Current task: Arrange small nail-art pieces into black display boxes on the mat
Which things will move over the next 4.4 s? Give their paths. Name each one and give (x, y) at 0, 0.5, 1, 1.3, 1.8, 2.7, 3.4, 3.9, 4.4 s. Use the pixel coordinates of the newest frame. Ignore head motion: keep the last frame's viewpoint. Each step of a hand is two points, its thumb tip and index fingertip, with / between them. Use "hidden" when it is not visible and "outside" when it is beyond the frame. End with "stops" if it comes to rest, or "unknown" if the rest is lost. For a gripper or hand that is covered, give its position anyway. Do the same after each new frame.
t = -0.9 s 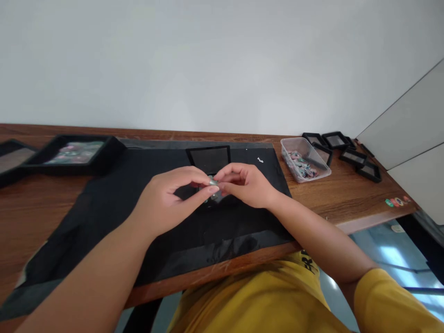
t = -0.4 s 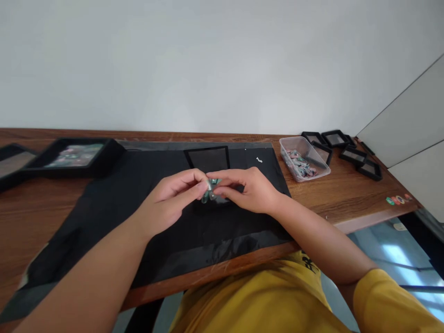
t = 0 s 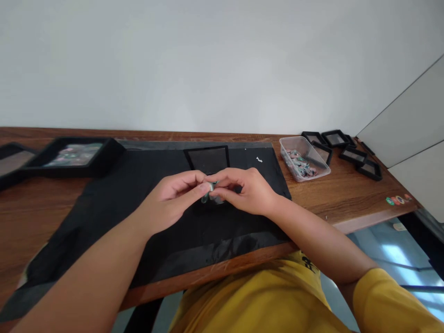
green press-on nail piece: (211, 187) (224, 183) (216, 190) (217, 191) (218, 190) hidden (217, 191) stops
left hand: (213, 185)/(208, 196) (187, 168)/(186, 178) (191, 169)/(189, 179) (193, 170)/(190, 176) (192, 169)/(190, 175) (214, 175)/(215, 180) (214, 175)/(211, 174) (187, 165)/(183, 177) (190, 167)/(186, 180)
right hand: (208, 192)/(199, 184) (223, 187)/(214, 183) (218, 192)/(215, 192) (219, 193)/(217, 192) (224, 193)/(214, 186) (206, 174)/(198, 160) (211, 174)/(212, 156) (223, 187)/(213, 187) (224, 187)/(214, 180)

